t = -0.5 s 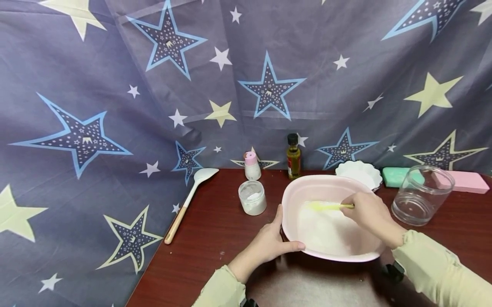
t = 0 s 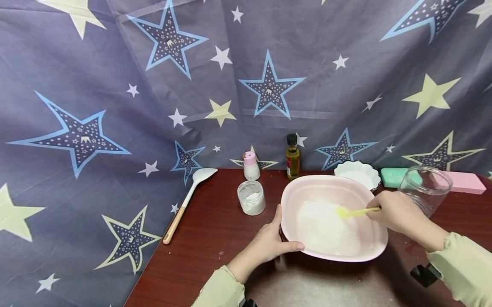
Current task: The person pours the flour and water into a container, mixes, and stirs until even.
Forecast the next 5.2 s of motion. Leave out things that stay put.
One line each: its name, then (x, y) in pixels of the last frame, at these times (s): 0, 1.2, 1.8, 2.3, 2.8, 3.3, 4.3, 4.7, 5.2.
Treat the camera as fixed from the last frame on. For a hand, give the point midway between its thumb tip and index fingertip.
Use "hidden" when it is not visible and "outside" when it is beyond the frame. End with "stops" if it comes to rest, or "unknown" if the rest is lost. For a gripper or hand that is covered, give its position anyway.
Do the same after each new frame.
small yellow plastic spoon: (357, 212) (326, 229) (332, 208) (355, 211) (359, 233) (332, 234) (347, 209) (363, 219) (367, 237)
right hand: (359, 214) (332, 228) (337, 210) (357, 213) (364, 233) (337, 232) (351, 211) (364, 218) (370, 233)

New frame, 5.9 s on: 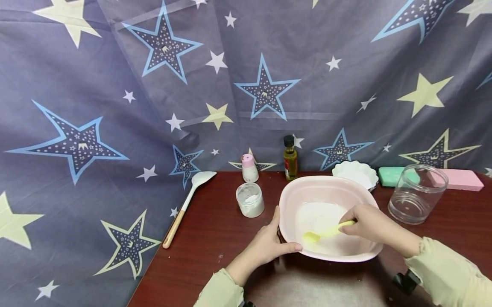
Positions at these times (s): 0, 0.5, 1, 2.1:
small yellow plastic spoon: (328, 233) (321, 211) (342, 205) hidden
right hand: (334, 230) (326, 214) (346, 207) unknown

